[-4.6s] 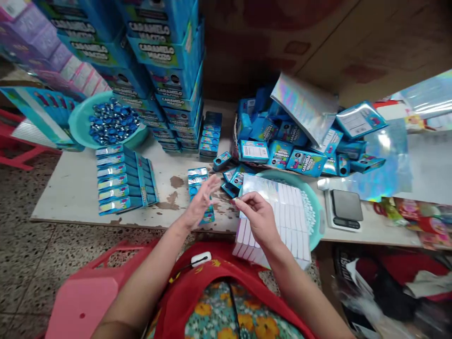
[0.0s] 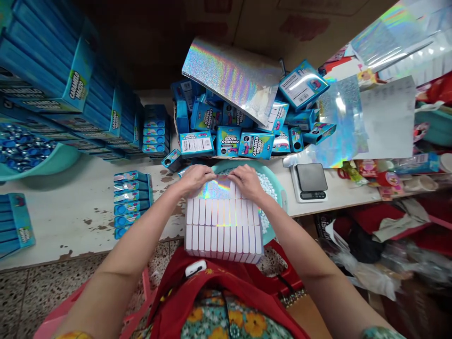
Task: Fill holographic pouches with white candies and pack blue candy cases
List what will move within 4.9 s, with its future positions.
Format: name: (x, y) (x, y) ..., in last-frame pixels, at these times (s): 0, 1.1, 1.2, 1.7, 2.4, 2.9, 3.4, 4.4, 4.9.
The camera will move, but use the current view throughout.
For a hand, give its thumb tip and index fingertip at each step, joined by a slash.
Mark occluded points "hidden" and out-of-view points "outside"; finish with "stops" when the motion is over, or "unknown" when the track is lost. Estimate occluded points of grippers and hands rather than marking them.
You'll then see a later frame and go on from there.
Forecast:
holographic sticker sheet: (223, 218) (225, 219) (224, 217) (219, 221) (219, 221) (213, 219) (221, 216) (225, 215) (225, 215)
holographic sticker strip: hidden (240, 185) (235, 190) (127, 218) (125, 211) hidden hidden hidden hidden
holographic sticker strip: hidden hidden hidden hidden hidden hidden hidden (167, 210) (107, 227)
left hand: (217, 177)/(213, 181) (224, 169)/(225, 168) (223, 173)/(226, 168) (121, 223)/(126, 225) (110, 216)/(121, 212) (196, 185)/(198, 174) (214, 171)/(213, 174) (160, 216)/(164, 223) (94, 229)/(99, 226)
right hand: (228, 175)/(229, 179) (248, 183)/(250, 183) (244, 187)/(248, 187) (136, 213)/(143, 214) (127, 209)/(134, 205) (214, 179)/(218, 173) (218, 175)/(220, 169) (168, 211)/(173, 210) (114, 223)/(120, 223)

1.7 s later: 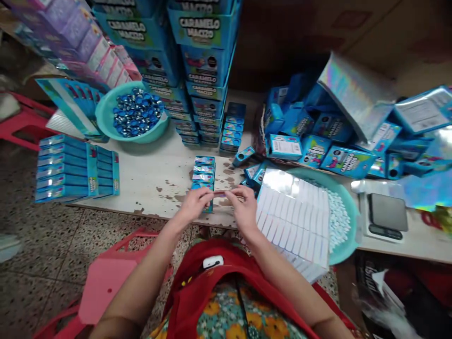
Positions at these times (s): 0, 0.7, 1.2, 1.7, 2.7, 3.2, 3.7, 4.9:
holographic sticker sheet: (294, 222) (294, 222) (285, 219) (285, 218) (288, 219) (288, 219) (288, 219) (276, 221)
holographic sticker strip: (220, 193) (200, 187) hidden hidden hidden hidden hidden hidden
holographic sticker strip: hidden hidden hidden hidden (265, 196) (192, 196) (198, 194) hidden
left hand: (216, 195)/(216, 199) (189, 188)/(193, 187) (286, 182)/(286, 171) (296, 173)/(290, 176) (257, 199)/(256, 207) (184, 194)/(185, 193) (191, 197)/(193, 193) (284, 171)/(280, 173)
right hand: (230, 191)/(231, 193) (204, 186)/(210, 184) (305, 181)/(308, 175) (299, 178)/(300, 173) (272, 197)/(273, 197) (199, 194)/(200, 196) (205, 194)/(212, 191) (288, 184)/(285, 175)

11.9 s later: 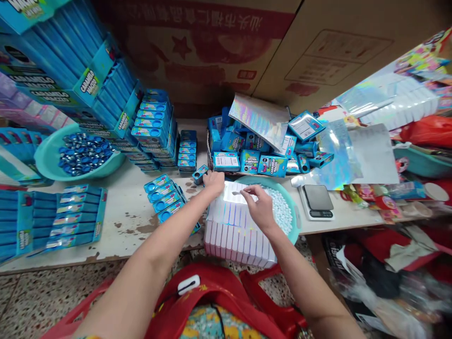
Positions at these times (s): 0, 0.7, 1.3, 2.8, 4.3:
small blue candy case: (168, 201) (168, 201) (167, 211) (172, 203) (172, 203)
holographic sticker sheet: (239, 224) (236, 226) (236, 226) (282, 230) (259, 227)
holographic sticker strip: (239, 192) (167, 247) (178, 237) (179, 234) (179, 234)
left hand: (223, 182)/(222, 180) (161, 249)/(164, 246) (174, 248)/(171, 249) (250, 198)/(248, 203) (228, 182)/(228, 182)
right hand: (243, 192)/(243, 193) (180, 237)/(180, 237) (196, 224)/(197, 217) (265, 197)/(264, 203) (272, 197)/(274, 200)

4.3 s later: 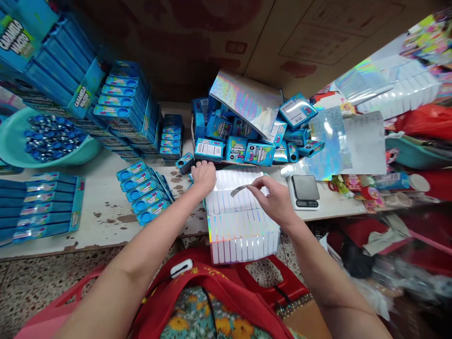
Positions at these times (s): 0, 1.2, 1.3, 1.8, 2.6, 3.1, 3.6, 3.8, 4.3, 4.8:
small blue candy case: (145, 191) (139, 199) (144, 197) stops
holographic sticker sheet: (240, 217) (229, 215) (229, 215) (241, 216) (234, 218) (232, 215) (232, 215) (232, 215) (242, 216) (236, 215)
holographic sticker strip: (240, 188) (151, 214) (155, 217) (155, 217) (155, 217) (155, 217) (155, 217) hidden hidden hidden
holographic sticker strip: hidden hidden hidden hidden (218, 183) (136, 210) (147, 203) hidden hidden hidden
right hand: (250, 186)/(253, 189) (165, 204)/(165, 198) (187, 194)/(186, 186) (211, 183)/(217, 169) (223, 182)/(225, 184) (143, 204)/(146, 204) (164, 187)/(168, 183) (201, 186)/(204, 183) (206, 182)/(210, 171) (209, 183)/(208, 182)

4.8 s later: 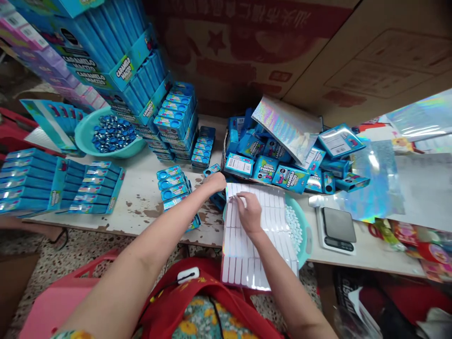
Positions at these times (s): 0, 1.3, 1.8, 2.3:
small blue candy case: (177, 196) (183, 205) (177, 199) (177, 199)
holographic sticker sheet: (258, 235) (218, 211) (218, 211) (255, 236)
holographic sticker strip: (234, 198) (177, 194) hidden hidden
left hand: (223, 186)/(224, 187) (167, 201)/(164, 190) (165, 200)/(164, 189) (229, 216)/(227, 208)

